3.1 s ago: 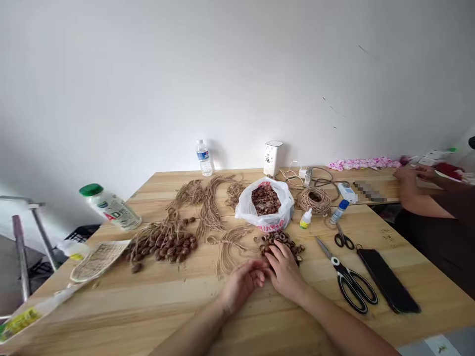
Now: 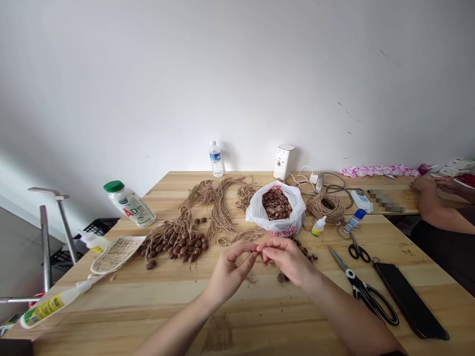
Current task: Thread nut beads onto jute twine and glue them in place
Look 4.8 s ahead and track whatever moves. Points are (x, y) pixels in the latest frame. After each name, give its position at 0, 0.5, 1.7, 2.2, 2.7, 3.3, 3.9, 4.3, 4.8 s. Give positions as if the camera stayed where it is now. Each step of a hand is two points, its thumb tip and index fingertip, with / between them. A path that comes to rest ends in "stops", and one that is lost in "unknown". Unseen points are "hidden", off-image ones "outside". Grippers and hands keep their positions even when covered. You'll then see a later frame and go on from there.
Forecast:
left hand: (258, 254)/(264, 250) (254, 252)/(253, 255) (263, 269)/(262, 276) (260, 264)/(262, 274) (263, 265)/(264, 278) (263, 264)/(263, 277) (264, 267)/(262, 276) (263, 268)/(260, 277) (265, 271)/(263, 282)
right hand: (264, 248)/(258, 250) (266, 256)/(256, 251) (269, 270)/(268, 277) (268, 271)/(266, 275) (270, 269)/(268, 278) (268, 268)/(265, 277) (270, 270)/(268, 277) (268, 271)/(265, 277) (270, 274)/(270, 283)

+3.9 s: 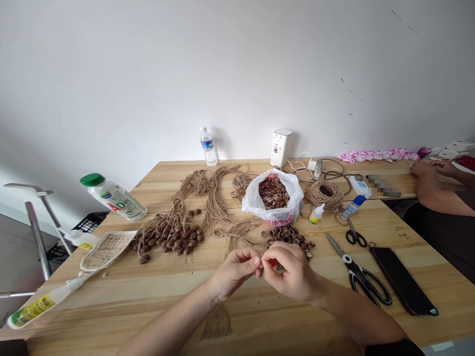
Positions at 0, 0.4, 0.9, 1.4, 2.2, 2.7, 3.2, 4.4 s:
left hand: (261, 258)/(259, 267) (260, 259)/(257, 268) (263, 262)/(260, 273) (260, 261)/(261, 274) (260, 259)/(260, 278) (262, 262)/(260, 282) stops

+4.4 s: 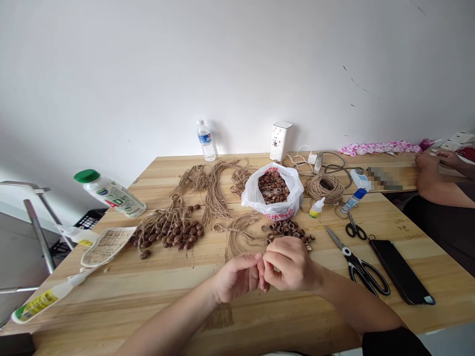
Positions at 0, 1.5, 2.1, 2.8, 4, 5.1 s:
left hand: (260, 254)/(263, 275) (260, 256)/(264, 276) (256, 250)/(264, 275) (235, 229)/(275, 240) (235, 227)/(270, 236) (232, 228)/(237, 228)
right hand: (268, 260)/(271, 269) (266, 258)/(266, 263) (269, 255)/(269, 262) (282, 230)/(277, 232) (283, 230)/(284, 237) (253, 254)/(250, 234)

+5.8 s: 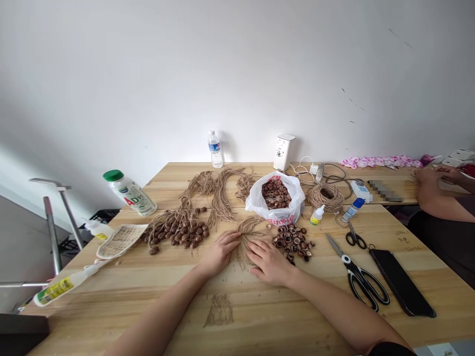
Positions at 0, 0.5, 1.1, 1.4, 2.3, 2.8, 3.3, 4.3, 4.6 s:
left hand: (232, 247)/(244, 242) (233, 246)/(243, 241) (235, 249)/(243, 246) (235, 248)/(242, 246) (237, 250)/(244, 251) (238, 255)/(239, 256) (238, 252)/(246, 244) (241, 257)/(248, 243) (241, 259)/(248, 242)
right hand: (250, 272)/(246, 255) (250, 270)/(249, 259) (251, 270)/(246, 260) (250, 272)/(242, 263) (252, 264)/(245, 260) (253, 264)/(247, 262) (252, 268)/(246, 267) (251, 265)/(250, 265) (252, 261)/(252, 263)

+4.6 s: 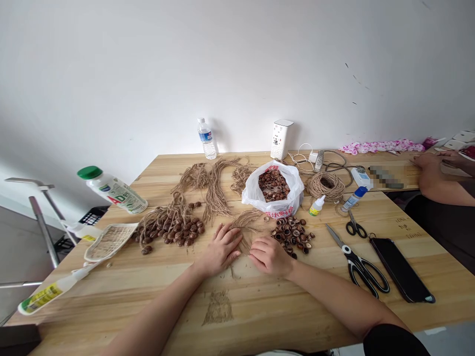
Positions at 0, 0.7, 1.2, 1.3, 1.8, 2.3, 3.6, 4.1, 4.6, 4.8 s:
left hand: (239, 253)/(246, 236) (246, 249)/(251, 232) (253, 249)/(253, 229) (253, 248)/(253, 229) (253, 246)/(251, 230) (253, 246)/(252, 230) (251, 250)/(252, 233) stops
right hand: (251, 256)/(251, 257) (258, 230)/(260, 236) (260, 224)/(260, 228) (260, 223)/(260, 227) (259, 223)/(259, 227) (257, 226)/(255, 230) (259, 226)/(258, 230) (256, 223)/(257, 228) (256, 221)/(253, 221) (259, 226)/(252, 228)

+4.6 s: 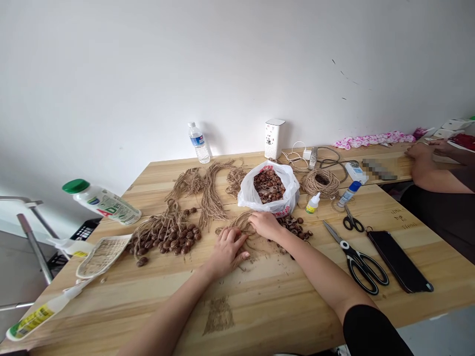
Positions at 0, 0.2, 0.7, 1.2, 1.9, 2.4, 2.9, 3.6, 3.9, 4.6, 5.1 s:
left hand: (249, 254)/(250, 236) (249, 255)/(251, 236) (249, 252)/(250, 234) (241, 244)/(245, 229) stops
right hand: (253, 222)/(250, 223) (256, 228)/(250, 230) (256, 225)/(256, 228) (258, 231)/(255, 233) (259, 235)/(255, 241) (259, 233)/(255, 239) (252, 232)/(253, 236) (255, 233)/(255, 234) (253, 232)/(255, 235) (269, 241)/(271, 247) (258, 239)/(257, 243)

